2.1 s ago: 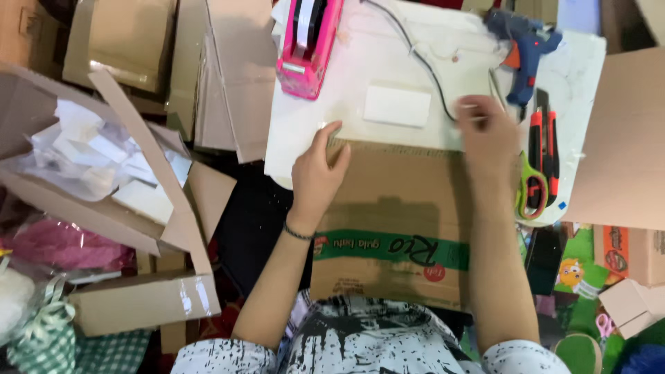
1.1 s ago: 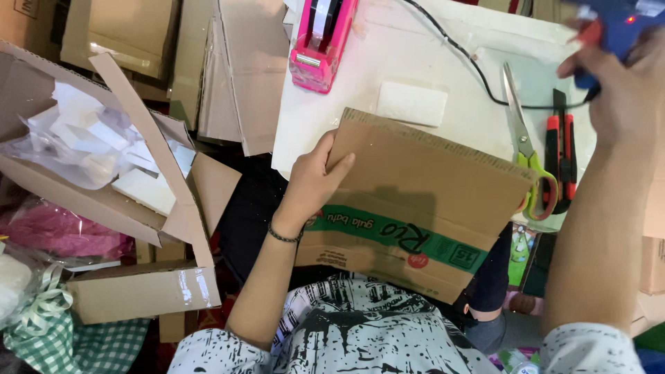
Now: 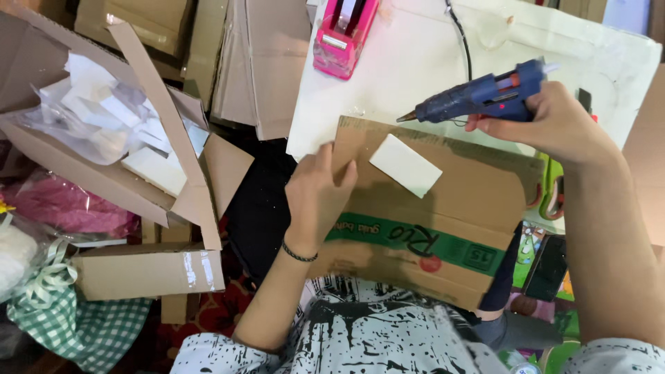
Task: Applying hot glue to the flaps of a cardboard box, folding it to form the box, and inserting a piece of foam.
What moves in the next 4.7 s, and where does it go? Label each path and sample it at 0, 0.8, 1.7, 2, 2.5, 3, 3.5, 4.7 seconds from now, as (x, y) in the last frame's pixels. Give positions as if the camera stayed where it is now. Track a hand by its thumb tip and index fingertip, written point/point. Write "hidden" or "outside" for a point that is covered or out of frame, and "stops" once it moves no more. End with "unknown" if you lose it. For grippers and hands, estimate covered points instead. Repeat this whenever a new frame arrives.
blue hot glue gun: (490, 96) (441, 95) (448, 97) (444, 99) (453, 101) (472, 111) (484, 112) (507, 120)
left hand: (350, 163)/(331, 148) (354, 157)/(345, 139) (356, 157)/(346, 135) (356, 160)/(347, 140) (356, 159)/(346, 142) (365, 162)/(354, 146) (370, 161)/(359, 148) (360, 159)/(347, 146)
right hand: (479, 128)/(471, 119) (428, 120)/(486, 118) (426, 112)/(466, 124) (428, 115)/(471, 121) (439, 113)/(489, 125) (462, 123)/(506, 132) (469, 123)/(518, 136) (492, 127)/(552, 144)

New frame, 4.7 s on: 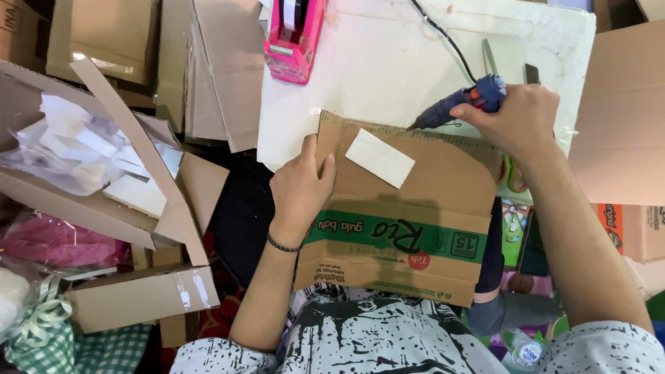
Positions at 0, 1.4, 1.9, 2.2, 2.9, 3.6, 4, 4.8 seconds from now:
brown cardboard sheet with green stripe: (400, 208) (396, 208) (395, 208) (395, 209) (399, 210) (399, 213) (382, 206) (377, 209)
blue hot glue gun: (465, 102) (397, 94) (414, 98) (431, 99) (455, 102) (448, 121) (492, 53) (441, 37)
white rectangular foam piece: (379, 158) (379, 158) (379, 158) (379, 158) (379, 158) (379, 158) (379, 158) (358, 158)
left hand: (328, 158)/(315, 147) (328, 162)/(319, 143) (328, 161)/(319, 145) (328, 161)/(320, 147) (327, 159)/(317, 150) (326, 159)/(316, 151) (305, 163)/(291, 151) (306, 167)/(294, 155)
right hand: (452, 110)/(512, 119) (392, 96)/(432, 106) (410, 99)/(453, 111) (428, 98)/(468, 113) (458, 96)/(504, 119) (433, 142)/(485, 121) (500, 63)/(495, 68) (357, 176)/(377, 146)

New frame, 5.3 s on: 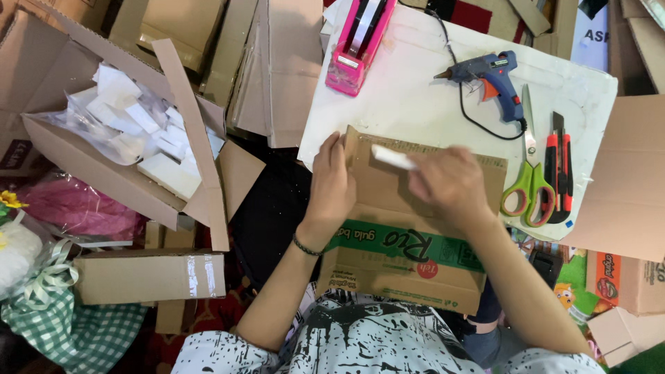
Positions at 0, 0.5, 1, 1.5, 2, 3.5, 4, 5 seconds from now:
brown cardboard sheet with green stripe: (409, 220) (411, 221) (413, 221) (415, 222) (416, 222) (471, 233) (477, 237) (487, 243)
white rectangular foam piece: (396, 158) (392, 137) (389, 138) (391, 138) (387, 138) (413, 195) (412, 203) (431, 220)
left hand: (345, 171)/(344, 139) (346, 168)/(348, 135) (345, 172)/(350, 138) (351, 178)/(353, 137) (348, 178)/(352, 136) (359, 199)/(386, 179) (358, 207)/(389, 184) (368, 222)/(398, 193)
right hand: (412, 171)/(413, 159) (403, 138)/(401, 129) (401, 141)/(398, 132) (392, 147)/(390, 122) (393, 145)/(403, 144) (413, 193)/(400, 193) (413, 199)/(401, 201) (403, 213)/(385, 219)

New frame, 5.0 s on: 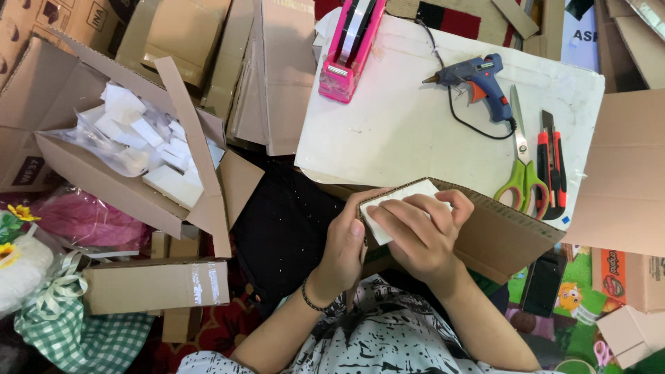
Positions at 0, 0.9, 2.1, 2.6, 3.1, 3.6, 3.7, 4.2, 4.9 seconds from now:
brown cardboard sheet with green stripe: (473, 237) (419, 240) (422, 235) (415, 230) (420, 203) (422, 203) (422, 203) (396, 188) (371, 206)
white rectangular foam piece: (401, 208) (398, 203) (368, 230) (360, 224) (368, 217) (374, 217) (375, 216) (343, 176) (335, 131)
left hand: (357, 220)/(388, 193) (329, 220)/(381, 178) (358, 300)/(362, 176) (355, 287)/(357, 170) (363, 281)/(357, 162) (371, 280)/(365, 165) (374, 279)/(365, 166) (302, 228)/(326, 136) (295, 169)/(295, 160)
right hand: (390, 210)/(375, 217) (472, 208)/(508, 192) (445, 269)/(435, 212) (449, 250)/(431, 203) (400, 244)/(374, 266) (387, 235)/(390, 260) (388, 235)/(392, 260) (444, 200)/(461, 204) (496, 114)/(527, 91)

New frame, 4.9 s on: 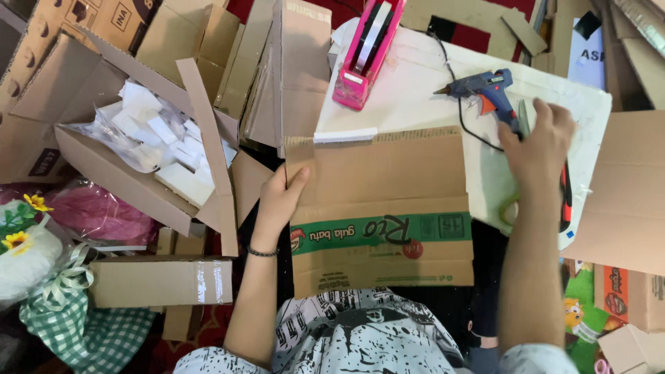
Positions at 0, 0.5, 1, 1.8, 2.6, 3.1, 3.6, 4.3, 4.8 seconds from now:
blue hot glue gun: (487, 89) (526, 74) (442, 126) (433, 124) (447, 123) (452, 122) (460, 122) (465, 124) (470, 123)
right hand: (505, 125)/(536, 104) (509, 118)/(508, 93) (445, 149)/(436, 139) (427, 140)/(441, 153) (444, 140)/(462, 154) (446, 137)/(486, 144) (453, 139)/(499, 143) (456, 140)/(499, 151) (461, 140)/(502, 154)

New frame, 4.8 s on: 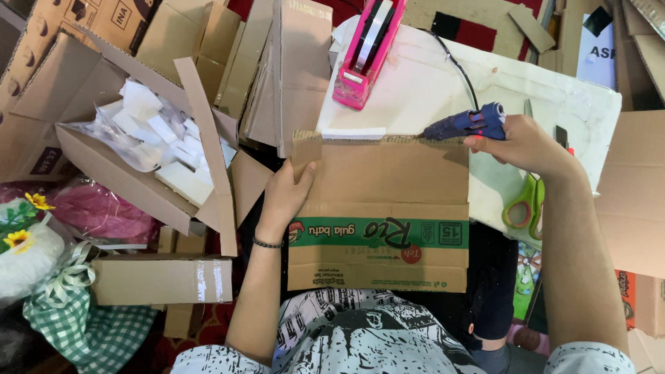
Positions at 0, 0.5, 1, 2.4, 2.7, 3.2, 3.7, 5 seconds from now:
blue hot glue gun: (473, 125) (482, 123) (495, 123) (524, 125) (525, 125) (530, 126) (533, 127) (519, 97)
white rectangular foam piece: (353, 133) (353, 133) (353, 133) (351, 133) (352, 133) (351, 133) (351, 132) (335, 145)
left hand: (312, 164)/(309, 162) (312, 165)/(308, 164) (313, 165)/(307, 164) (312, 165)/(305, 164) (311, 165)/(305, 164) (312, 165)/(305, 165) (312, 164)/(304, 162) (302, 172)/(291, 151)
right hand: (464, 141)/(507, 156) (471, 138)/(516, 148) (482, 142)/(535, 145) (509, 146)/(566, 147) (512, 146)/(554, 157) (515, 147)/(575, 147) (518, 147)/(568, 156) (459, 179)/(466, 153)

